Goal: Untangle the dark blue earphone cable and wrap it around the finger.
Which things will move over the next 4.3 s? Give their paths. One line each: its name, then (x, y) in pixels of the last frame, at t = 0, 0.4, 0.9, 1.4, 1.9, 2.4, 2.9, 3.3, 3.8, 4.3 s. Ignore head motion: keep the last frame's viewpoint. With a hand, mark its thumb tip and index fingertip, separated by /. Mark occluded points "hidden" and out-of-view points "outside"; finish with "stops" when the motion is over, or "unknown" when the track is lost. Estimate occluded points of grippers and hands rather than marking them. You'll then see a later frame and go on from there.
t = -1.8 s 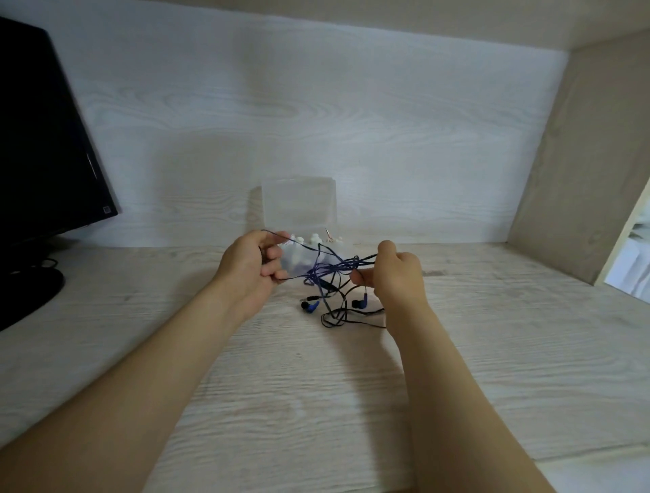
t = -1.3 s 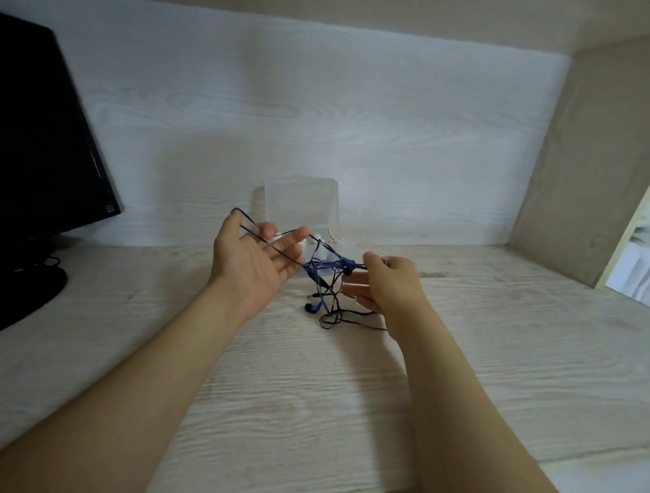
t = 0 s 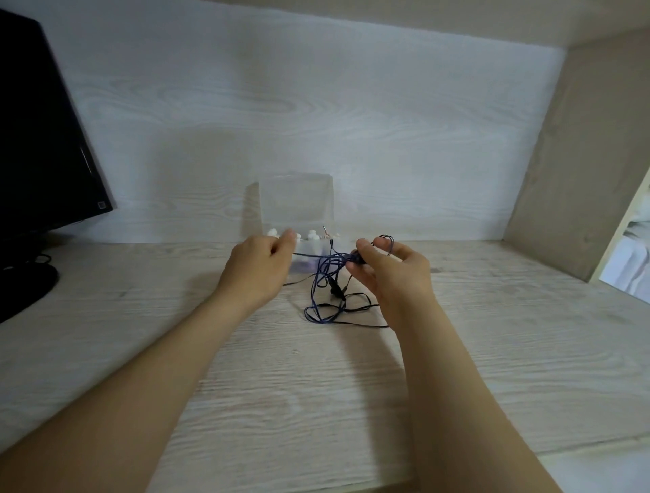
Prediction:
dark blue wired earphones: (333, 280) (339, 281) (352, 277) (348, 272) (341, 274) (335, 282) (317, 286) (316, 285) (339, 266) (319, 252)
left hand: (293, 231)/(271, 267) (303, 235)/(302, 249) (262, 234)/(253, 226) (285, 245)/(285, 249) (326, 258)/(333, 269) (309, 246)/(320, 254) (304, 240)/(308, 249) (307, 241)/(316, 252) (286, 241)/(289, 246) (248, 247)/(256, 259)
right hand: (360, 243)/(372, 243) (362, 241)/(356, 254) (390, 264)/(385, 247) (388, 264)/(375, 231) (365, 236)/(368, 244) (375, 252)/(388, 245) (325, 264)/(332, 254) (327, 267)/(322, 262) (375, 248)/(372, 234) (359, 227)/(358, 244)

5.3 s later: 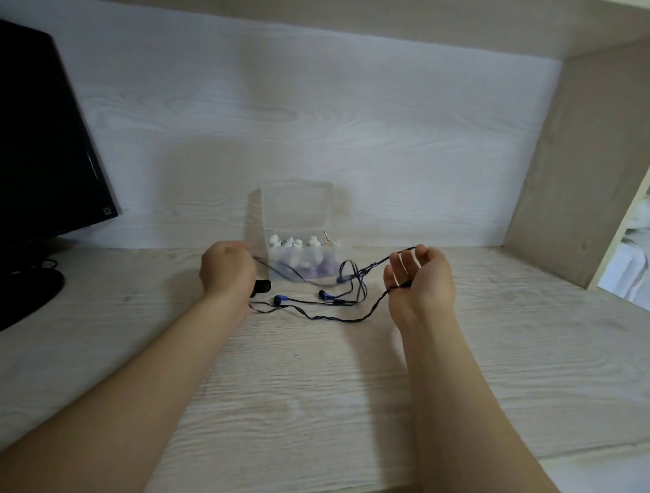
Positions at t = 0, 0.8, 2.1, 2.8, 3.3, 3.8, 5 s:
dark blue wired earphones: (343, 288) (337, 274) (314, 288) (303, 283) (308, 279) (312, 285) (303, 294)
left hand: (232, 258)/(250, 245) (331, 260)/(333, 258) (316, 255)/(324, 257) (314, 245)/(319, 249) (300, 245)/(307, 251) (306, 259)/(306, 265) (319, 265)/(318, 255)
right hand: (419, 254)/(413, 251) (404, 232)/(401, 241) (335, 257)/(328, 253) (335, 261)/(333, 266) (366, 254)/(356, 264) (427, 258)/(408, 245) (356, 260)/(356, 266)

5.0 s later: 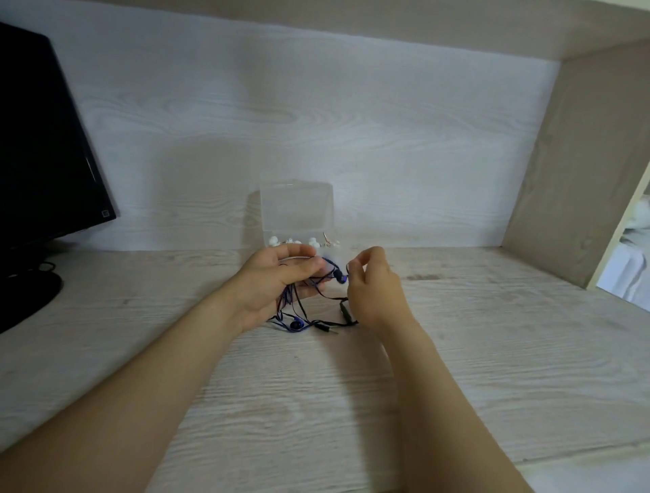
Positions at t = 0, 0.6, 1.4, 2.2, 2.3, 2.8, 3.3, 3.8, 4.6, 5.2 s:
dark blue wired earphones: (303, 296) (292, 291) (301, 289) (325, 262) (329, 267) (325, 275) (322, 273) (323, 294) (343, 292) (322, 276)
left hand: (319, 266)/(318, 257) (300, 259)/(291, 222) (308, 278)/(323, 224) (282, 240)/(302, 273) (284, 242)/(304, 273) (273, 238)/(276, 249) (252, 246)/(246, 239) (292, 288)/(308, 280) (347, 316)/(331, 312) (302, 258)/(317, 259)
right hand: (355, 261)/(356, 267) (394, 262)/(378, 254) (340, 254)/(334, 262) (393, 244)/(382, 247) (392, 246)/(380, 248) (373, 251)/(363, 258) (382, 245)/(369, 247) (383, 236)/(369, 238) (394, 239)/(380, 240) (400, 242)/(389, 239)

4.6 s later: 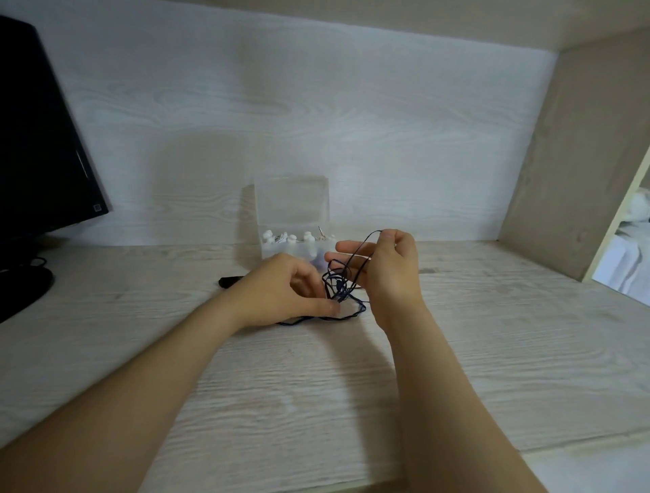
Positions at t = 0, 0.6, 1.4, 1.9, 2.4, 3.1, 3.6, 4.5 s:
dark blue wired earphones: (337, 286) (316, 269) (323, 277) (316, 280) (318, 280) (315, 282) stops
left hand: (341, 309)/(325, 305) (296, 252)/(311, 252) (316, 255)/(314, 253) (298, 256)/(297, 248) (315, 253)/(313, 250) (310, 252)/(315, 263) (307, 253)/(314, 264) (306, 259)/(304, 266)
right hand: (388, 231)/(375, 233) (395, 234)/(384, 232) (327, 251)/(318, 252) (332, 254)/(323, 263) (332, 253)/(327, 267) (331, 249)/(328, 247) (326, 260)/(317, 258) (346, 246)/(345, 254)

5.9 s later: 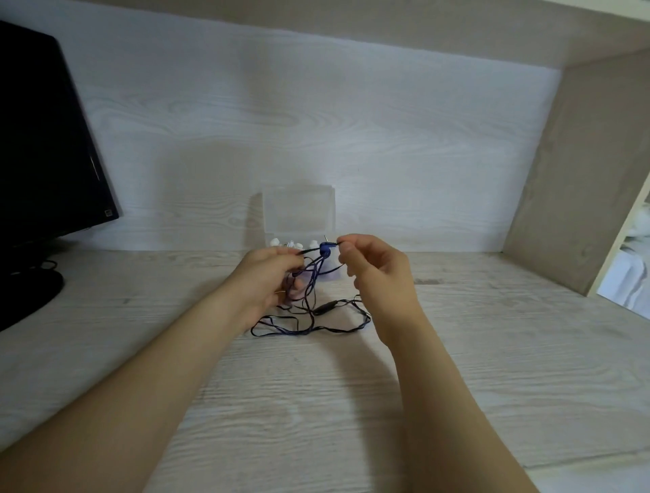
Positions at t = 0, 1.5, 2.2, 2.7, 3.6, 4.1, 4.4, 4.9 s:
dark blue wired earphones: (312, 288) (313, 295) (309, 298) (301, 299) (304, 309) (297, 296) (295, 301) (290, 286)
left hand: (303, 262)/(306, 257) (318, 244)/(300, 253) (306, 273)/(304, 262) (304, 259)/(303, 267) (325, 256)/(335, 260) (304, 232)/(322, 234) (280, 233)/(294, 241) (281, 228)/(287, 221)
right hand: (346, 245)/(339, 242) (351, 241)/(341, 250) (336, 254)/(333, 249) (342, 244)/(331, 257) (321, 272)/(314, 279) (314, 294)/(310, 296) (351, 269)/(339, 272) (350, 273)/(338, 279)

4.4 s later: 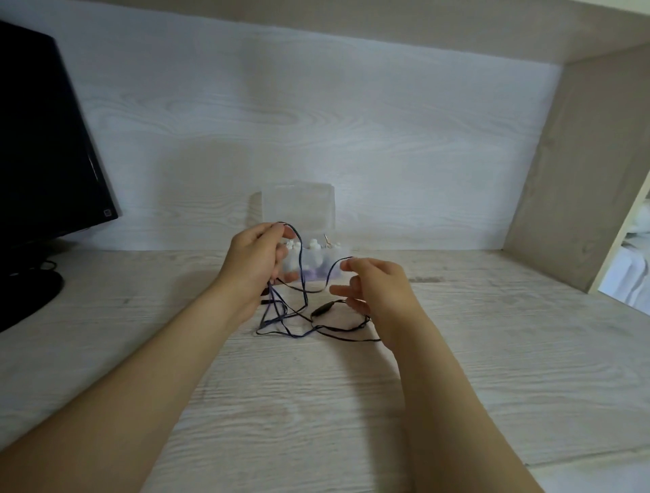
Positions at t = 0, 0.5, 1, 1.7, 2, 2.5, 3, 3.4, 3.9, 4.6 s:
dark blue wired earphones: (295, 300) (290, 285) (292, 282) (275, 269) (287, 262) (290, 295) (307, 295) (311, 254) (323, 266) (311, 308)
left hand: (280, 232)/(293, 240) (280, 227)/(286, 219) (292, 263)/(278, 213) (247, 226)/(203, 192) (240, 213)/(216, 216) (272, 261)/(253, 250) (313, 251)/(331, 250) (258, 195)/(260, 236) (241, 203)/(239, 245) (260, 226)/(257, 274)
right hand: (350, 268)/(339, 270) (350, 272)/(338, 277) (326, 277)/(320, 289) (347, 253)/(353, 261) (375, 239)/(384, 225) (367, 253)/(361, 241) (326, 257)/(329, 247) (406, 236)/(393, 250) (432, 243)/(424, 266) (380, 303)/(369, 283)

